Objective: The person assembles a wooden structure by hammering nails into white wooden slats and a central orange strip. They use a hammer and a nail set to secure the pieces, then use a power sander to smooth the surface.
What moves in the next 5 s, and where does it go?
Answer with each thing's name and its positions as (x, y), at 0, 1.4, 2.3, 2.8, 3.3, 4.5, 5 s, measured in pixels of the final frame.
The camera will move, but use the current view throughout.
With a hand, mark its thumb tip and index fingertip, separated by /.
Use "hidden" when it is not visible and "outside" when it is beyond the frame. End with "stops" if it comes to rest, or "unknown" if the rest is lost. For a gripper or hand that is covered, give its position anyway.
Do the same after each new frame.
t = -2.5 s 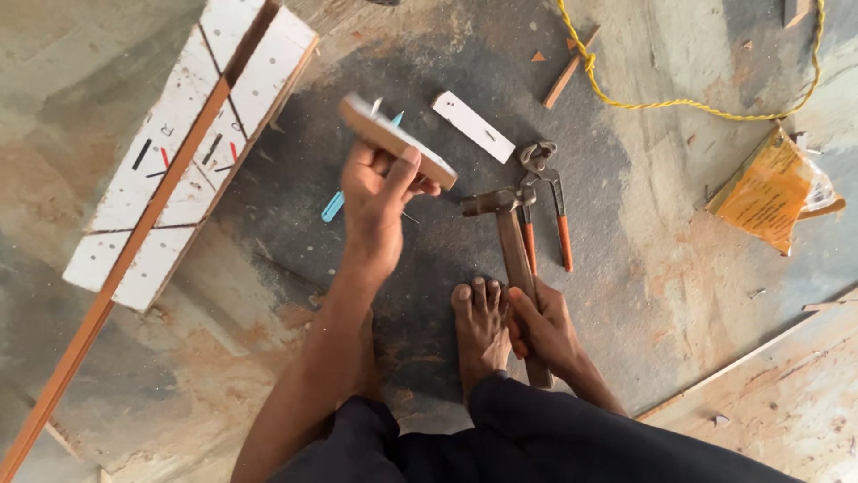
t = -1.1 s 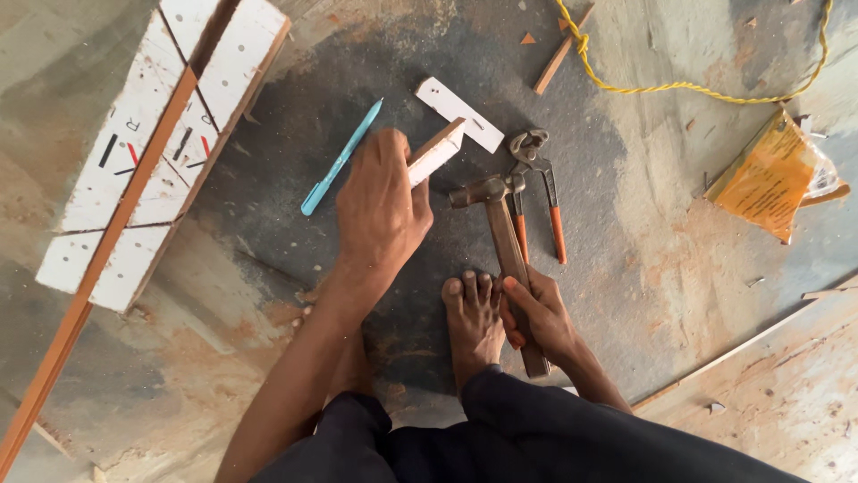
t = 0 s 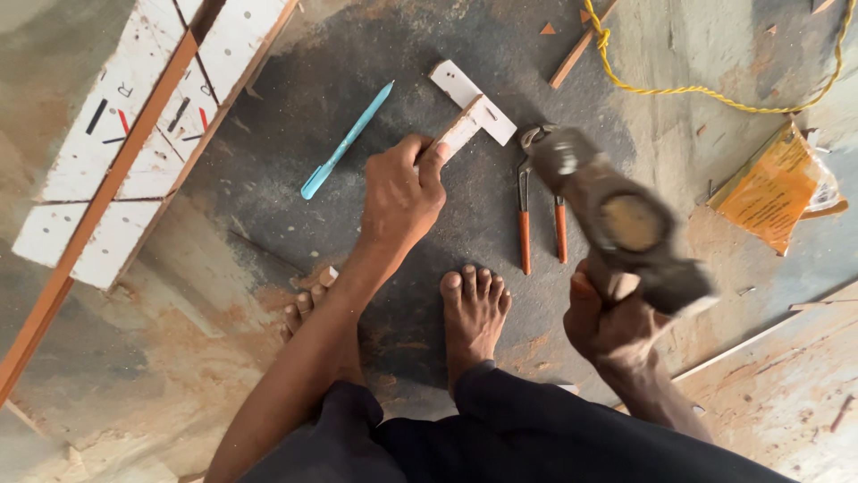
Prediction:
hammer with wooden handle: (619, 241) (551, 169) (576, 222) (585, 200) stops
short white slat with angled end: (446, 142) (452, 143) (347, 171) (384, 294) (538, 191) (202, 89) (211, 98)
left hand: (444, 141)/(436, 154) (447, 145)/(436, 164) (289, 151)/(348, 217) (375, 260)/(403, 294) (372, 377)/(369, 347) (203, 103)/(143, 28) (206, 104)/(152, 39)
right hand: (580, 264)/(587, 272) (557, 218)/(570, 222) (579, 229)/(591, 240) (414, 297)/(400, 264) (548, 229)/(556, 198) (234, 182)/(238, 111) (242, 188)/(250, 120)

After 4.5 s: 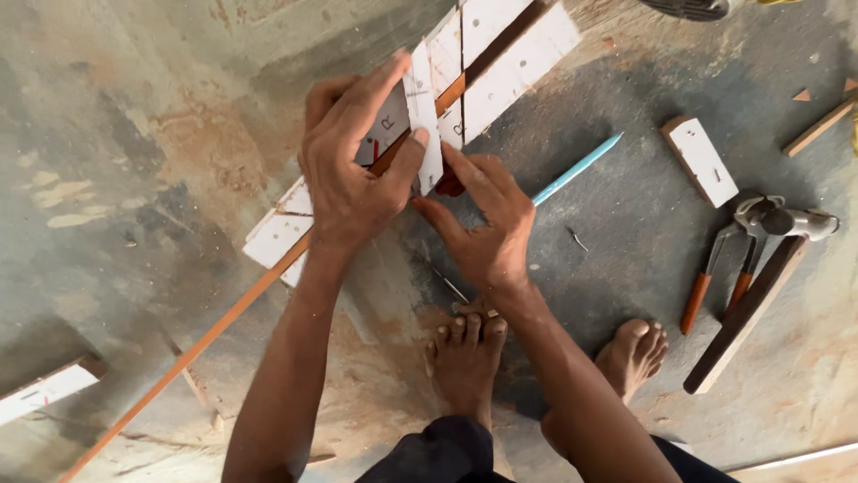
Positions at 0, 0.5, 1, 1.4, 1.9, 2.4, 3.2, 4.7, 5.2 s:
left hand: (420, 133)/(402, 58) (422, 134)/(400, 66) (334, 104)/(355, 69) (409, 183)/(410, 179) (426, 133)/(390, 70) (406, 127)/(397, 66) (408, 127)/(400, 65) (409, 117)/(403, 49) (408, 114)/(401, 54)
right hand: (412, 205)/(444, 143) (410, 208)/(443, 149) (500, 154)/(492, 120) (480, 64)/(490, 28) (417, 208)/(448, 157) (414, 200)/(442, 149) (412, 203)/(441, 153) (409, 196)/(438, 158) (409, 196)/(434, 159)

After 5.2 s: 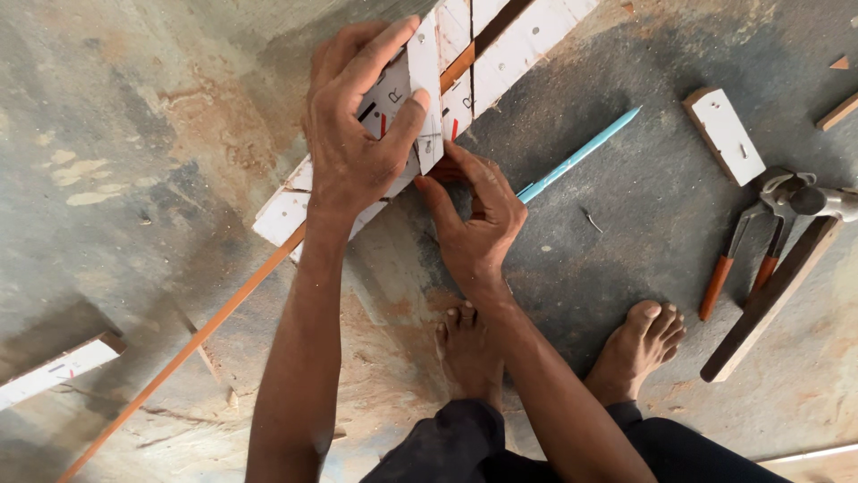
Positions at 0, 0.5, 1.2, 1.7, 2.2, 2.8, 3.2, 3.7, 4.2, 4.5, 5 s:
hammer with wooden handle: (783, 278) (783, 278) (783, 278) (783, 278) (783, 278) (783, 278) (783, 278) (783, 278) (783, 278) (783, 278) (799, 303)
left hand: (418, 97)/(409, 35) (416, 96)/(409, 27) (415, 98)/(411, 28) (417, 100)/(413, 28) (420, 100)/(413, 28) (421, 100)/(414, 26) (423, 102)/(418, 25) (423, 104)/(422, 29) (441, 99)/(423, 24) (442, 97)/(420, 21) (434, 105)/(417, 28)
right hand: (421, 181)/(445, 143) (415, 180)/(447, 141) (419, 181)/(445, 142) (416, 183)/(444, 144) (421, 181)/(448, 142) (422, 182)/(448, 143) (422, 180)/(449, 141) (422, 181)/(448, 142) (436, 198)/(461, 153) (813, 212)/(850, 222) (754, 309)/(768, 308)

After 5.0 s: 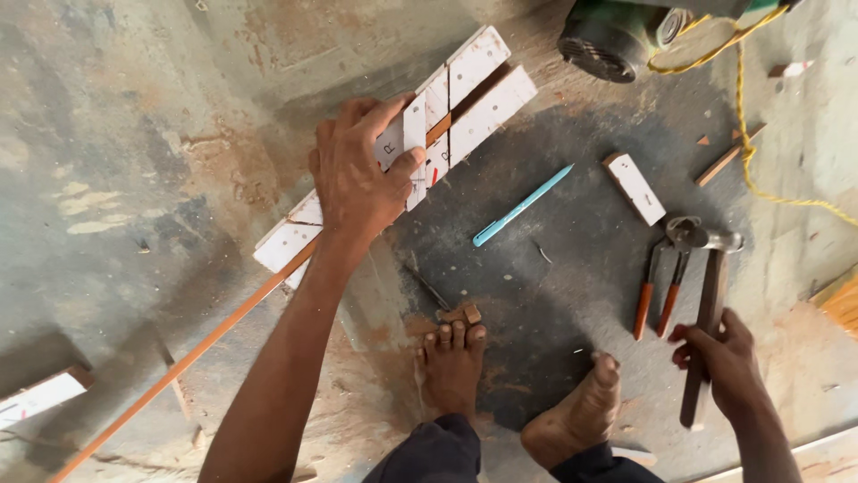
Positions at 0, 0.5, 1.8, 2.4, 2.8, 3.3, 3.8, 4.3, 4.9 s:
hammer with wooden handle: (709, 311) (700, 322) (721, 322) (721, 322) (706, 325) (745, 313) (521, 214) (495, 193) (561, 215)
short white slat with angled end: (416, 148) (426, 138) (383, 370) stops
left hand: (418, 157)/(404, 101) (426, 146)/(418, 92) (532, 321)/(529, 293) (464, 242)/(481, 218) (427, 96)/(424, 89) (425, 108)/(418, 104) (417, 122)/(410, 119) (414, 117)/(411, 113) (413, 142)/(394, 103)
right hand: (681, 325)/(692, 324) (671, 331)/(672, 340) (827, 276)/(842, 266) (577, 278)/(611, 251) (694, 320)/(713, 341) (719, 329)/(709, 343) (516, 279)/(535, 273) (505, 266)/(525, 269) (548, 278)/(546, 299)

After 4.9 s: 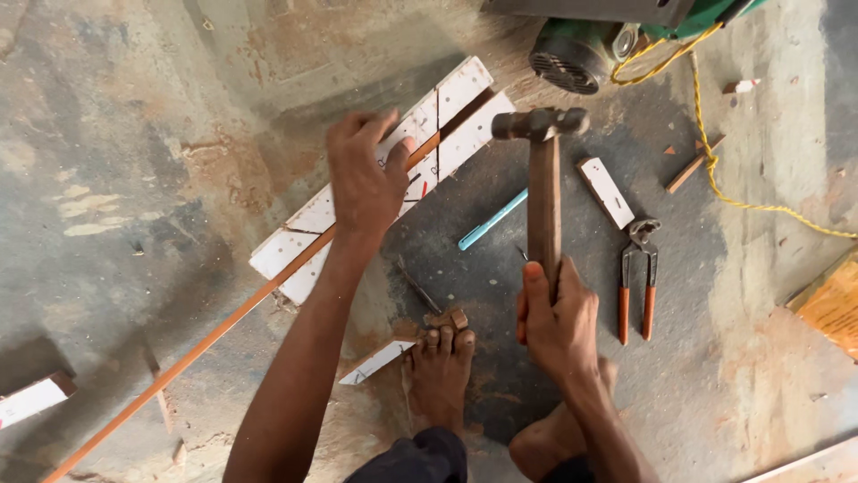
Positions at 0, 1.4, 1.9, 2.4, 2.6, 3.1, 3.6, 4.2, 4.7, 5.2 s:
hammer with wooden handle: (543, 208) (721, 306) (742, 361) (710, 398) (519, 171) (562, 169) (583, 229) (544, 233) (598, 229) (587, 216)
left hand: (410, 144)/(394, 109) (400, 162)/(390, 149) (403, 161)/(392, 147) (406, 157)/(392, 147) (405, 158)/(394, 145) (403, 154)/(391, 138) (404, 155)/(394, 142) (421, 141)/(394, 128) (425, 152)/(399, 131) (387, 185)/(349, 161)
right hand: (533, 264)/(531, 286) (501, 298)/(521, 296) (566, 313)/(561, 293) (543, 301)/(540, 275) (506, 232)/(513, 235) (518, 232)/(520, 237) (496, 262)/(496, 275) (538, 265)/(530, 277) (599, 252)/(570, 269) (565, 240)/(588, 254)

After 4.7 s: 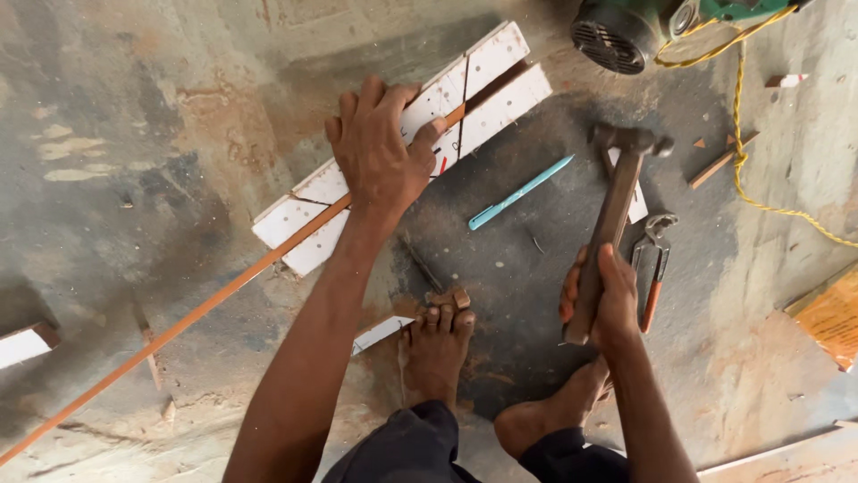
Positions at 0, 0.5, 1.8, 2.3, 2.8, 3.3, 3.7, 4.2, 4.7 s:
hammer with wooden handle: (610, 221) (599, 207) (580, 205) (580, 205) (580, 205) (598, 207) (535, 192) (505, 186) (639, 187)
left hand: (441, 125)/(415, 100) (399, 157)/(359, 128) (485, 205)/(456, 141) (510, 286)/(536, 259) (412, 161)/(419, 151) (435, 122)/(440, 112) (431, 128)/(425, 125) (430, 128)/(409, 130) (431, 139)/(406, 105)
right hand: (612, 245)/(580, 260) (577, 230)/(599, 246) (829, 371)/(831, 382) (548, 277)/(546, 266) (548, 232)/(590, 222) (586, 217)/(578, 222) (523, 244)/(534, 249) (505, 249)/(522, 251) (567, 263)/(559, 275)

